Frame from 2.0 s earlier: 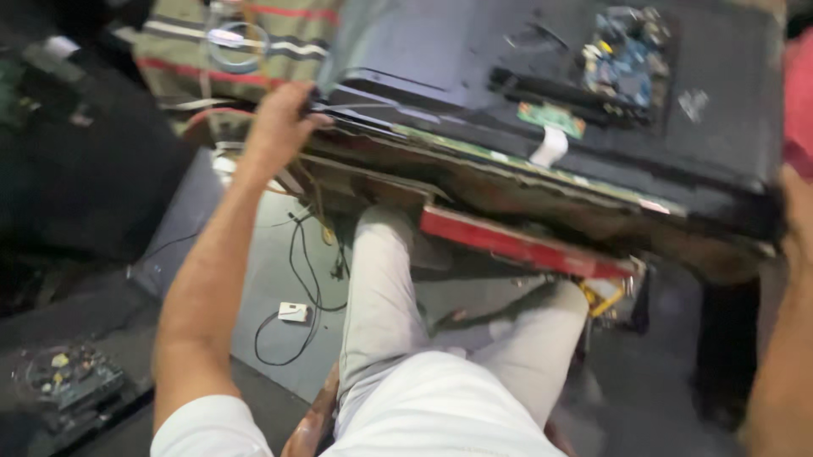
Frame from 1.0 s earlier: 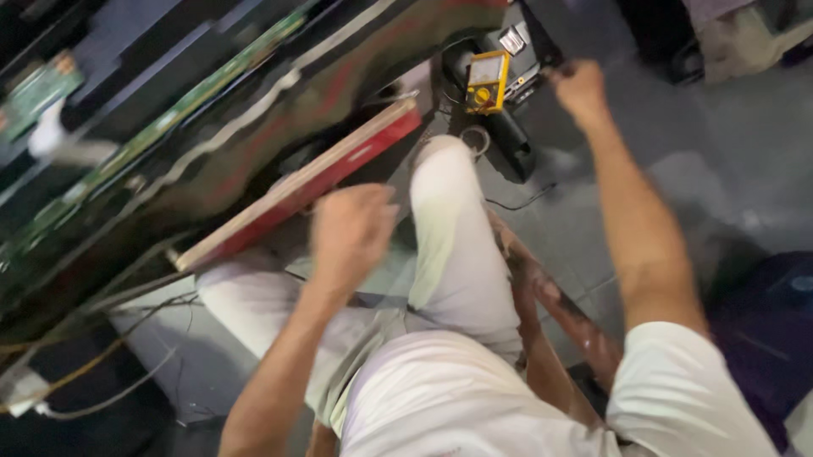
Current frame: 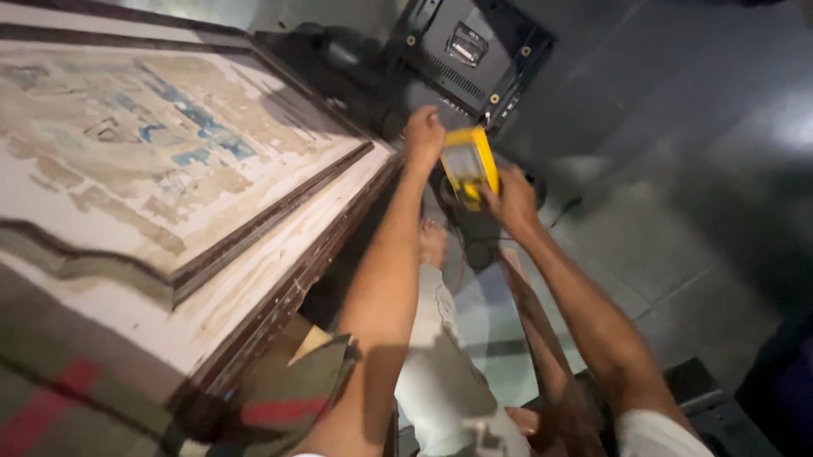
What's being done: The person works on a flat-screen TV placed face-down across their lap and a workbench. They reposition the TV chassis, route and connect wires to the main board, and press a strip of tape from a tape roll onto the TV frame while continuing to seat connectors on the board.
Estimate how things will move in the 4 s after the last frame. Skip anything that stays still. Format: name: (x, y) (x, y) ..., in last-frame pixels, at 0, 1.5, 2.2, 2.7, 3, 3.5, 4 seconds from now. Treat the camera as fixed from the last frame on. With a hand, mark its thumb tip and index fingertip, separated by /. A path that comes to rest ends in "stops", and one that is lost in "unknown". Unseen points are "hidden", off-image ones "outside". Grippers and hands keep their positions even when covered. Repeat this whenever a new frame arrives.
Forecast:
yellow multimeter: (469, 166) (550, 239) stops
black plastic TV back cover: (465, 57) (493, 26) hidden (445, 445) outside outside outside
red and white wire harness: hidden hidden (671, 202) outside outside outside outside
left hand: (441, 93)/(442, 81) (447, 106)/(418, 82) (589, 340)/(589, 219) outside outside outside outside
right hand: (467, 176)/(482, 157) (527, 173)/(546, 121) (788, 403)/outside (615, 447)/outside outside outside outside

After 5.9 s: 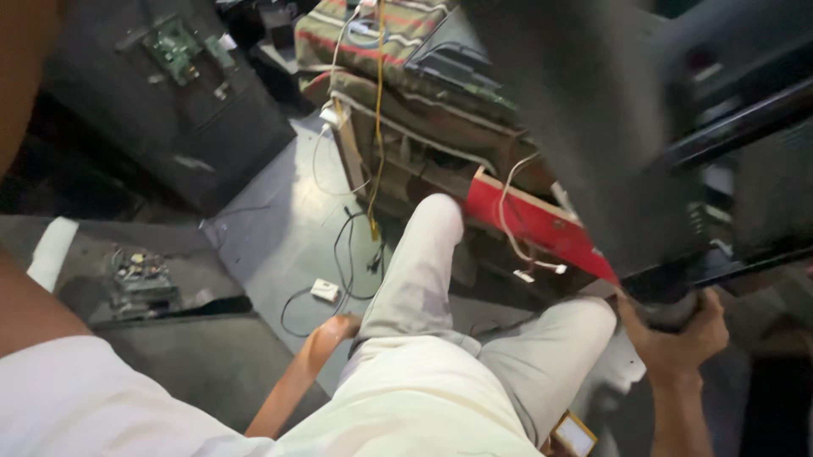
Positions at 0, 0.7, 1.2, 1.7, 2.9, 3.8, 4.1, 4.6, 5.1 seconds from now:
black plastic TV back cover: (673, 127) (533, 363) (529, 422) (524, 431) (532, 399) (537, 406) (524, 388) (553, 354) (593, 218)
black power cord: hidden hidden (458, 217) hidden (297, 313) (248, 313) (253, 285) (275, 186) (354, 124)
right hand: (621, 296)/(685, 283) (608, 331)/(623, 315) (630, 340)/(641, 331) (619, 325)/(624, 315) (620, 323)/(635, 314) (635, 331)/(645, 326) (624, 327)/(635, 318) (614, 336)/(630, 322) (606, 336)/(635, 328)

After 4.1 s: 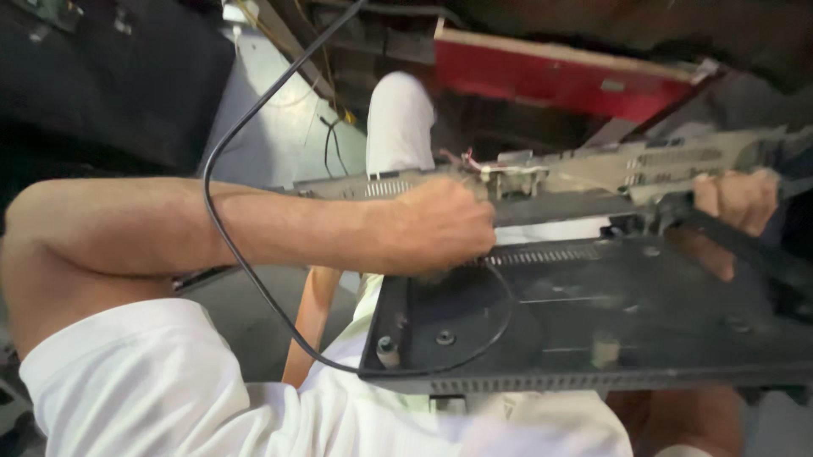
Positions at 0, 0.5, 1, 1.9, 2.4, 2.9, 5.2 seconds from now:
black plastic TV back cover: (565, 286) (599, 252) (633, 49) outside outside outside outside
red and white wire harness: (470, 161) (470, 161) (470, 161) (470, 161) (470, 161) (470, 161) outside
black power cord: (241, 260) (200, 140) (215, 2) (476, 162) (513, 202) (641, 84) outside
left hand: (441, 245)/(447, 242) (460, 226)/(471, 223) (355, 21)/(397, 11) (505, 95)/(510, 82) (503, 210)/(509, 206) (504, 193)/(507, 179) outside
right hand: (683, 195)/(698, 180) (670, 208)/(692, 187) (659, 208)/(698, 193) (644, 82)/(718, 26) outside outside (625, 79)/(675, 37)

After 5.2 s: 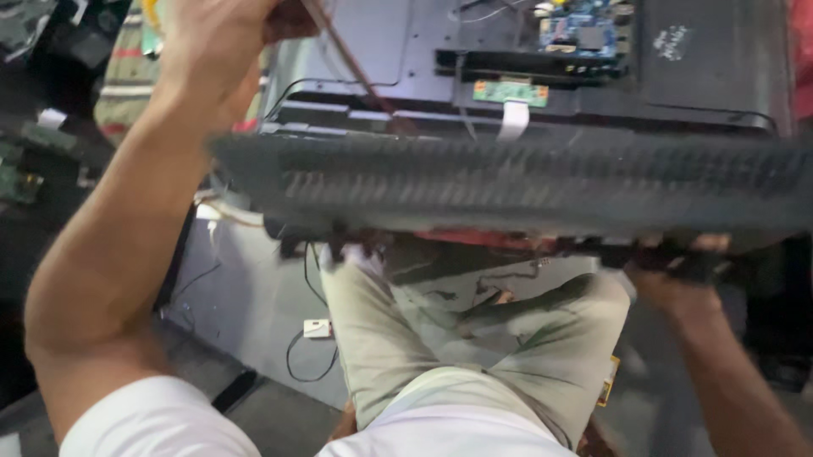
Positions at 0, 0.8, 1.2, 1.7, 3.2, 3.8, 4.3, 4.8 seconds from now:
black plastic TV back cover: (521, 190) (477, 289) (476, 278) (477, 275) (481, 250) stops
red and white wire harness: (349, 63) (380, 45) (389, 48) (366, 76) (420, 97) (422, 115) stops
left hand: outside (345, 6)/(347, 12) (351, 10)/outside (358, 22)/(364, 7) (559, 9)/(548, 22) (561, 23)/(559, 27) (561, 25)/(559, 30) (561, 31)/(558, 33)
right hand: (606, 228)/(647, 198) (630, 250)/(619, 238) (639, 259)/(625, 244) (623, 272)/(627, 246) (559, 24)/(561, 5) (572, 67)/(570, 53) (572, 67)/(565, 49) (571, 67)/(572, 50)

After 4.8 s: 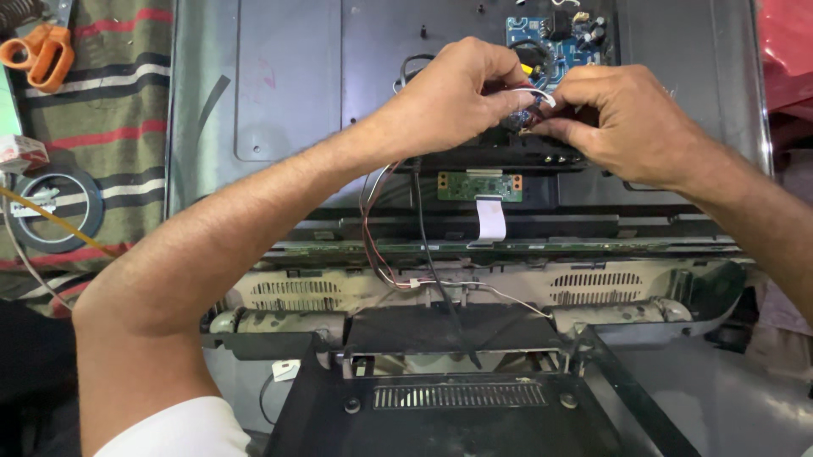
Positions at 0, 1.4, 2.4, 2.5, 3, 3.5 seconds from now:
red and white wire harness: (372, 188) (374, 196) (398, 173) stops
left hand: (530, 100)/(525, 96) (519, 130)/(515, 103) (541, 71)/(528, 79) (535, 71)/(522, 76) (508, 77)/(512, 70) (498, 77)/(508, 72)
right hand: (542, 133)/(541, 112) (541, 131)/(547, 112) (559, 93)/(556, 82) (563, 74)/(549, 62) (536, 92)/(527, 73) (536, 97)/(526, 79)

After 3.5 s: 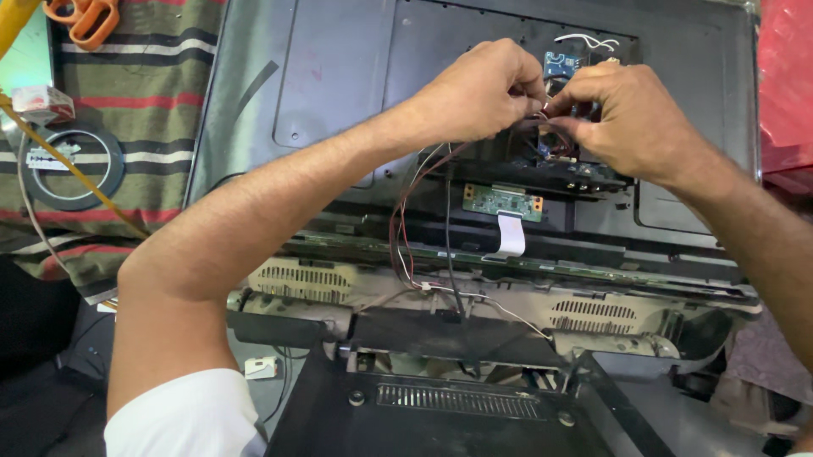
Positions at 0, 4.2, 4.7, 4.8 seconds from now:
red and white wire harness: (413, 182) (434, 165) stops
dark blue tape roll: (72, 166) (72, 166) (64, 148) (38, 137)
left hand: (525, 104)/(535, 101) (18, 135)/(7, 110) (110, 178)/(95, 168) (83, 167)/(69, 158)

